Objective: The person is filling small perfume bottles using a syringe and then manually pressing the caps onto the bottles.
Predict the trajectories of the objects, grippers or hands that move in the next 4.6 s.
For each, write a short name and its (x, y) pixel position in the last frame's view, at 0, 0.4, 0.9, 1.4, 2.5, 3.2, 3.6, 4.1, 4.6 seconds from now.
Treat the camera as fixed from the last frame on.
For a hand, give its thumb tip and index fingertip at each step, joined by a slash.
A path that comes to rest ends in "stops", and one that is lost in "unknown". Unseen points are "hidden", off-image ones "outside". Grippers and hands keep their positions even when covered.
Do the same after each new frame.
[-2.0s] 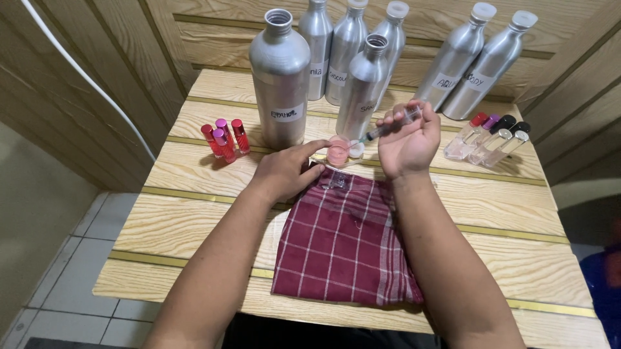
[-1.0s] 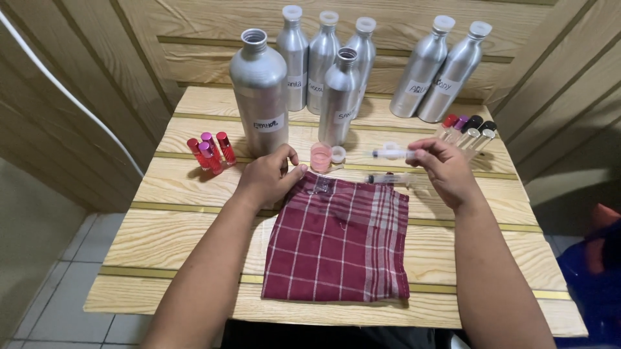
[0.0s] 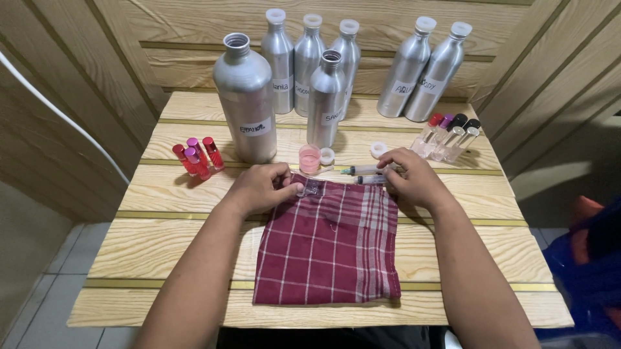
small clear glass perfume bottle: (423, 140) (423, 140) (423, 140) (423, 140) (423, 140) (414, 108) (351, 161) hidden hidden
red perfume bottle cap: (436, 119) (436, 119) (436, 119) (436, 119) (435, 119) (424, 92) (365, 142) (365, 189) (360, 193)
left hand: (300, 189)/(286, 187) (301, 191)/(286, 189) (303, 189)/(286, 190) (302, 193)/(286, 194) (302, 193)/(286, 194) (300, 190)/(285, 191) (301, 185)/(297, 175) (295, 186)/(291, 178) (294, 196)/(293, 190)
right hand: (386, 171)/(382, 167) (400, 152)/(395, 148) (445, 122)/(441, 115) (446, 120)/(438, 113) (435, 124)/(436, 116) (417, 104)/(423, 100) (371, 140)/(372, 136) (350, 201)/(353, 186) (352, 203)/(351, 195)

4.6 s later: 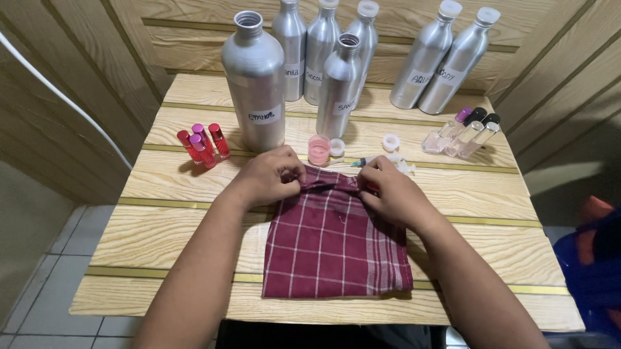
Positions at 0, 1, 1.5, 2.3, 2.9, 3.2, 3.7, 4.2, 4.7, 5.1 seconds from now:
small clear glass perfume bottle: hidden hidden hidden hidden hidden hidden (353, 188) (337, 187) stops
red perfume bottle cap: (373, 186) (393, 178) hidden hidden hidden hidden (370, 170) (360, 175) (358, 181) (359, 181)
left hand: (302, 187)/(302, 181) (304, 177)/(295, 179) (298, 181)/(303, 177) (313, 179)/(287, 185) (314, 179)/(292, 169) (293, 173)/(290, 163) (332, 198)/(320, 167) (341, 209)/(330, 182) (337, 194)/(329, 182) (338, 192)/(329, 182)
right hand: (362, 195)/(360, 187) (377, 184)/(370, 172) (373, 193)/(369, 187) (375, 192)/(370, 187) (374, 193)/(370, 183) (376, 189)/(375, 180) (367, 176)/(362, 161) (358, 176)/(359, 170) (352, 180)/(354, 177) (355, 179)/(355, 175)

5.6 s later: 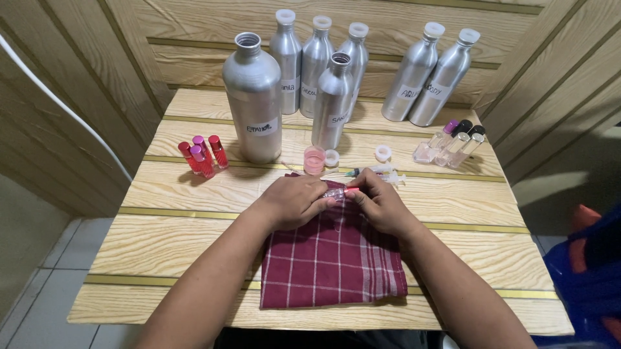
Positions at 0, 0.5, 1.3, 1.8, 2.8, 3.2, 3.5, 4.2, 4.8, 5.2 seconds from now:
left hand: (333, 200)/(318, 198) (332, 204)/(320, 191) (339, 207)/(322, 200) (330, 194)/(316, 203) (324, 188)/(311, 200) stops
right hand: (349, 188)/(349, 185) (349, 186)/(350, 198) (352, 185)/(356, 205) (345, 199)/(359, 206) (344, 199)/(345, 197) (344, 202)/(344, 193) (344, 206)/(345, 191) (340, 203)/(338, 190) (341, 204)/(337, 190) (340, 205)/(338, 185)

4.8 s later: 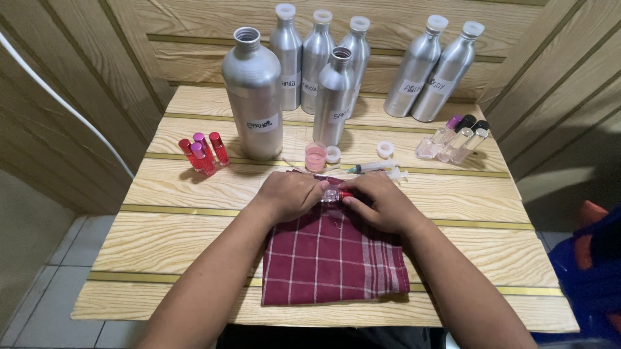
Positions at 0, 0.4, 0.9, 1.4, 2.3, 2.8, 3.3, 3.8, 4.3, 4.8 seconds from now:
red perfume bottle cap: (345, 195) (346, 195) (346, 195) (351, 188) (363, 164) (354, 160) stops
left hand: (325, 183)/(312, 195) (324, 183)/(312, 196) (323, 183)/(312, 195) (322, 180)/(310, 192) (322, 183)/(306, 195) (325, 184)/(308, 197) (324, 184)/(307, 196) (322, 182)/(308, 194) (331, 193)/(312, 197) (336, 204)/(317, 196)
right hand: (342, 200)/(338, 186) (342, 202)/(340, 182) (342, 204)/(338, 185) (350, 198)/(350, 175) (366, 171)/(367, 157) (354, 168)/(358, 163) (357, 166)/(359, 161) (352, 191)/(346, 181) (345, 203)/(340, 191) (352, 206)/(349, 200)

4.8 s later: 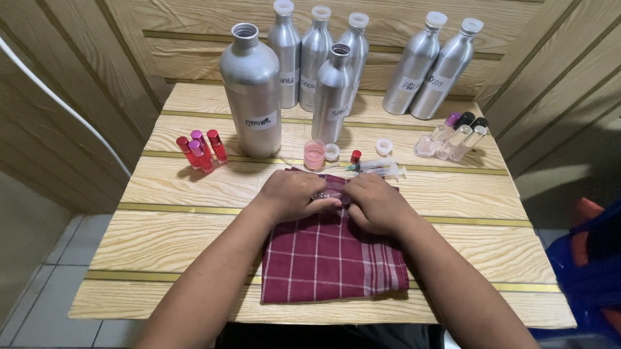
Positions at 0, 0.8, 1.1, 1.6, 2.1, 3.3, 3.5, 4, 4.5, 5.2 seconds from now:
left hand: (335, 202)/(317, 194) (334, 207)/(325, 188) (334, 206)/(332, 188) (335, 203)/(331, 190) (332, 202)/(331, 189) (332, 196)/(329, 184) (332, 194)/(335, 179) (334, 198)/(336, 184) (334, 198)/(340, 184) (336, 198)/(334, 178)
right hand: (351, 204)/(348, 198) (351, 203)/(349, 197) (351, 202)/(349, 196) (351, 204)/(347, 196) (347, 201)/(345, 192) (351, 197)/(347, 189) (349, 196)/(347, 188) (348, 197)/(351, 191) (345, 197)/(350, 191) (350, 192)/(352, 187)

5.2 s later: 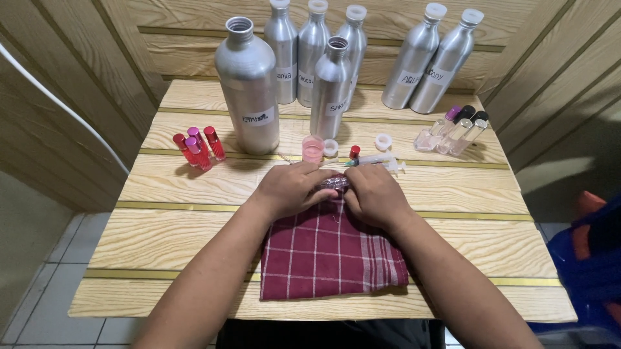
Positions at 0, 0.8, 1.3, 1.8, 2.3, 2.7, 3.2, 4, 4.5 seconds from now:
small clear glass perfume bottle: (333, 182) (337, 186) (318, 174) (317, 179) (330, 201) (335, 208) (334, 216) stops
small translucent roller ball insert: hidden hidden (385, 154) (391, 150) (366, 145) (357, 145) stops
left hand: (334, 194)/(332, 174) (333, 195)/(337, 179) (325, 185)/(320, 166) (324, 188)/(320, 171) (332, 214)/(328, 193) (335, 221)/(331, 202) (335, 229)/(331, 210) (336, 233)/(334, 212) (336, 235)/(335, 212)
right hand: (349, 188)/(350, 183) (348, 189)/(351, 187) (386, 162)/(380, 163) (383, 152)/(392, 143) (364, 151)/(364, 140) (356, 149)/(354, 140) stops

